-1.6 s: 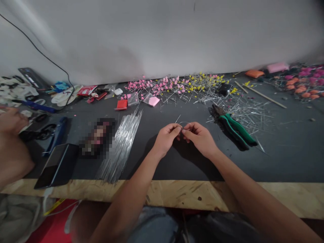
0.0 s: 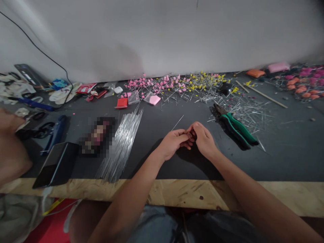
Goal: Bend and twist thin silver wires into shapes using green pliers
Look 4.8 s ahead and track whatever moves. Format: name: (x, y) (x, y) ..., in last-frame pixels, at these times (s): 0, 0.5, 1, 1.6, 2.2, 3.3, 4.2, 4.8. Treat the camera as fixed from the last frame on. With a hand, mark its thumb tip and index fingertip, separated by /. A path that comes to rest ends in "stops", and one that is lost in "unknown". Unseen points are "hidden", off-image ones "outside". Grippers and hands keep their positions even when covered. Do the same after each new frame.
silver wire loop: (193, 136) (192, 135) (193, 136) (188, 133) (187, 133) (189, 133) (193, 136) (193, 137)
left hand: (192, 137)/(193, 139) (190, 135)/(192, 136) (191, 136)/(192, 137) (189, 132)/(190, 134) (189, 133)/(185, 126) (188, 131)/(189, 135) (192, 135)/(194, 135) (192, 137)/(193, 135)
right hand: (194, 123)/(190, 133) (194, 123)/(189, 133) (194, 124)/(189, 132) (189, 128)/(187, 129) (187, 130)/(186, 128) (191, 126)/(187, 128) (198, 124)/(190, 130) (197, 125)/(190, 133)

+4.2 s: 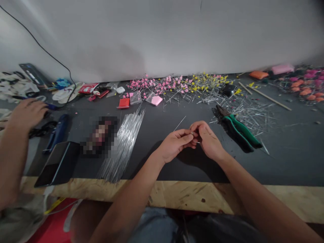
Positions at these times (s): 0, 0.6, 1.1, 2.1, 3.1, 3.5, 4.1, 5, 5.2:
silver wire loop: (196, 138) (196, 138) (196, 137) (194, 131) (189, 130) stops
left hand: (195, 137)/(197, 136) (195, 138)/(196, 137) (195, 138)/(194, 137) (188, 131)/(190, 135) (186, 131)/(186, 133) (185, 131)/(184, 132) (187, 131)/(187, 133) stops
right hand: (201, 125)/(193, 131) (201, 126)/(193, 134) (201, 127)/(193, 134) (198, 124)/(189, 125) (195, 128)/(192, 129) (194, 130)/(191, 130) (197, 128)/(193, 129) (196, 129)/(191, 127) (196, 131)/(192, 129)

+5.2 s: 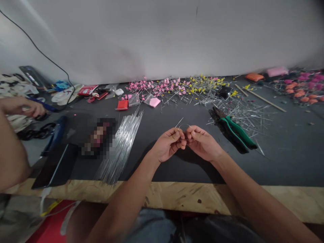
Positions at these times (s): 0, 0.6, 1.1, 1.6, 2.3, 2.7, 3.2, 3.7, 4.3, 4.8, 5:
left hand: (181, 132)/(182, 137) (180, 132)/(182, 137) (181, 132)/(182, 137) (181, 132)/(182, 136) (181, 132)/(182, 136) (185, 136)/(186, 140) (188, 138)/(189, 140) stops

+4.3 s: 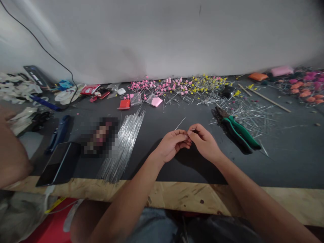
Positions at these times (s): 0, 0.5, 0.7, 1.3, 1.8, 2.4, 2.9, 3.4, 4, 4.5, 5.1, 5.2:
silver wire loop: (191, 136) (191, 135) (191, 135) (192, 135) (189, 137) (188, 137) (191, 131) (225, 116) (225, 116) (224, 116) stops
left hand: (188, 137)/(190, 138) (189, 137)/(189, 138) (189, 138)/(190, 138) (192, 135)/(192, 134) (190, 135)/(190, 138) (187, 136)/(186, 137) (183, 129)/(185, 129) (225, 143)/(218, 128) (223, 142)/(218, 129) (215, 137)/(209, 129) (195, 142)/(194, 142) (194, 144)/(192, 141)
right hand: (189, 132)/(189, 134) (189, 132)/(188, 133) (189, 132)/(190, 134) (191, 129)/(193, 133) (190, 130)/(191, 134) (189, 133)/(187, 135) (196, 126)/(194, 128) (235, 108)/(232, 111) (237, 107)/(234, 110) (236, 107)/(234, 111) (232, 108)/(231, 111) (231, 108)/(230, 111)

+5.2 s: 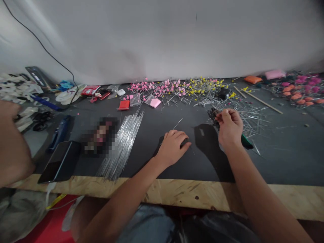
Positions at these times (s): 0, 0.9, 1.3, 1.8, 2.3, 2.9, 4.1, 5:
silver wire loop: (217, 117) (215, 119) (214, 119) (214, 118) (214, 118) (199, 122) (186, 131) (186, 132)
short silver wire piece: hidden hidden (192, 146) (192, 146) (192, 146) (192, 141) (185, 128) (184, 128)
left hand: (190, 143)/(189, 140) (198, 156)/(189, 141) (199, 156)/(190, 142) (198, 156)/(190, 140) (198, 156)/(192, 140) (190, 143)/(191, 136) (186, 130)/(187, 131) (183, 129)/(184, 128)
right hand: (225, 110)/(224, 113) (222, 111)/(222, 113) (221, 111)/(221, 114) (221, 111)/(222, 114) (221, 111)/(222, 113) (203, 118)/(203, 120) (189, 127)/(187, 130) (189, 126)/(187, 128)

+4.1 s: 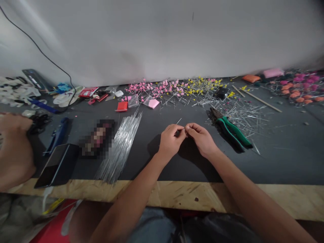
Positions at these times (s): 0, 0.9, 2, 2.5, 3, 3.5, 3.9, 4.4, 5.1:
left hand: (184, 131)/(186, 132) (182, 130)/(182, 128) (180, 129)/(182, 134) (180, 129)/(182, 133) (180, 130)/(183, 135) (174, 129)/(177, 126) (184, 130)/(184, 130) (184, 131)/(183, 131) (186, 131)/(186, 129)

